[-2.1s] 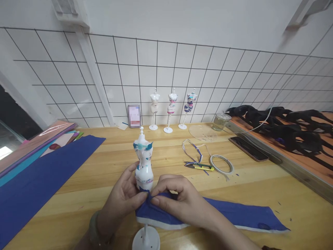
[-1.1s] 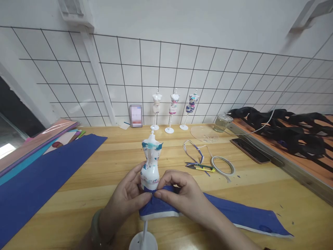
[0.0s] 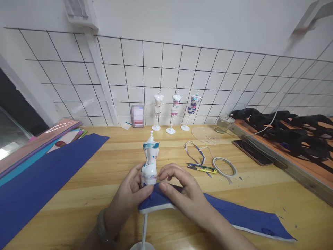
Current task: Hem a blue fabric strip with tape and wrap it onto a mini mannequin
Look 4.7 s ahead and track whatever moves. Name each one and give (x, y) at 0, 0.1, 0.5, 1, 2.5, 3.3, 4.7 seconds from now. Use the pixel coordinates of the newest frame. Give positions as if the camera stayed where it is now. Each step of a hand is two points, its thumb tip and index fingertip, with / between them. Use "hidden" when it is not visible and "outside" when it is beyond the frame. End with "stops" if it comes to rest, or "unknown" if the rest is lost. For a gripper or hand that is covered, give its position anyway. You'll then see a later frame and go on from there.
white mini mannequin with teal-marked shoulders: (149, 174) (147, 172) (147, 171) (145, 169) (151, 179) (151, 179) (150, 181)
blue fabric strip with white taped hem: (219, 208) (216, 206) (211, 200) (214, 203) (216, 205) (217, 208) (218, 211)
left hand: (154, 184)/(150, 164) (152, 180)/(148, 163) (153, 177)/(148, 164) (151, 178)/(147, 168) (150, 191)/(149, 163) (150, 192)/(149, 165) (152, 194)/(155, 168)
right hand: (161, 186)/(160, 183) (156, 203)/(156, 183) (155, 211)/(147, 213) (165, 204)/(156, 197) (156, 195)/(159, 198) (158, 202)/(154, 205) (157, 201)/(156, 204)

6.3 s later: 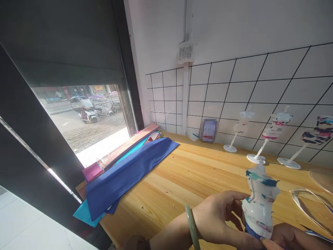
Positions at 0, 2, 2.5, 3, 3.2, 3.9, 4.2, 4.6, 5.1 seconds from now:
white mini mannequin with teal-marked shoulders: (259, 217) (235, 198) (236, 198) (241, 199) (242, 200) (252, 206) stops
blue fabric strip with white taped hem: (253, 234) (254, 232) (251, 228) (266, 246) outside outside outside outside outside
left hand: outside/(273, 224) (246, 213)/(236, 213) (248, 215)/(238, 211) (256, 217)/(245, 206) (253, 213)/(245, 197) (264, 228)/(265, 203) (258, 225)/(259, 198) (255, 225)/(254, 194) (258, 228)/(259, 201)

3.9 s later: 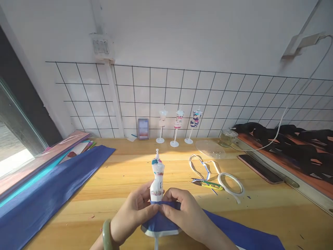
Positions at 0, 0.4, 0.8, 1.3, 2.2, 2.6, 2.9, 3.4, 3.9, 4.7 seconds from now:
white mini mannequin with teal-marked shoulders: (157, 191) (155, 192) (156, 192) (156, 192) (159, 194) (159, 194) (152, 185) (153, 186) (152, 183) (156, 189)
blue fabric strip with white taped hem: (217, 224) (218, 225) (220, 225) (222, 228) (221, 227) (220, 226) (215, 221) (210, 222) (212, 222) (216, 224)
left hand: (161, 205)/(165, 182) (156, 207)/(162, 181) (156, 207)/(161, 178) (157, 209)/(162, 183) (161, 211)/(169, 184) (161, 205)/(167, 185) (156, 191)/(162, 188) (157, 190)/(158, 175) (153, 189)/(160, 183) (157, 197)/(163, 187)
right hand: (159, 208)/(163, 212) (162, 205)/(162, 207) (161, 214)/(162, 215) (161, 214)/(157, 215) (162, 211)/(162, 213) (161, 211)/(164, 212) (164, 219)/(157, 203) (161, 220)/(154, 224) (165, 213)/(159, 202) (160, 206)/(170, 212)

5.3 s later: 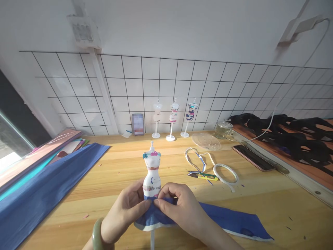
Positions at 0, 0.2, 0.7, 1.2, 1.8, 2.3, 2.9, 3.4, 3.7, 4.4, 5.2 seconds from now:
white mini mannequin with teal-marked shoulders: (152, 186) (152, 186) (152, 187) (150, 186) (151, 188) (152, 189) (152, 189) (153, 189) (153, 190) (152, 189) (146, 182)
left hand: (152, 199)/(158, 179) (153, 200)/(159, 181) (152, 197)/(158, 180) (151, 198)/(156, 180) (153, 203)/(156, 179) (153, 204)/(158, 179) (152, 203)/(158, 181) (155, 204)/(160, 181) (155, 207)/(161, 183) (155, 198)/(159, 184) (152, 187)/(154, 192)
right hand: (156, 201)/(160, 207) (157, 201)/(161, 207) (157, 203)/(161, 208) (155, 203)/(153, 205) (157, 207)/(153, 212) (156, 204)/(155, 209) (157, 204)/(154, 211) (159, 206)/(156, 213) (159, 205)/(157, 211) (159, 203)/(161, 204) (155, 218)/(144, 205)

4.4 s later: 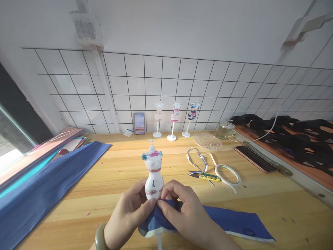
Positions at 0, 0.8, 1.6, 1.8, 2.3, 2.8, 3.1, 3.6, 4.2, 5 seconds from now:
white mini mannequin with teal-marked shoulders: (154, 188) (148, 181) (148, 180) (149, 181) (151, 184) (153, 186) stops
blue fabric strip with white taped hem: (212, 215) (207, 215) (213, 221) (216, 224) (215, 219) (214, 218) (213, 220) (212, 216) (214, 221) (219, 223)
left hand: (157, 198)/(162, 184) (155, 186)/(156, 191) (151, 185)/(152, 170) (152, 187)/(155, 172) (153, 190)/(157, 172) (154, 192)/(159, 174) (155, 192)/(160, 173) (158, 197)/(160, 172) (155, 195)/(157, 172) (155, 198)/(156, 170)
right hand: (161, 203)/(164, 204) (157, 218)/(147, 205) (165, 194)/(162, 194) (160, 190)/(171, 205) (159, 198)/(158, 206) (160, 199)/(165, 205) (158, 199)/(165, 205) (160, 198)/(166, 204) (159, 199)/(158, 206) (158, 203)/(155, 208)

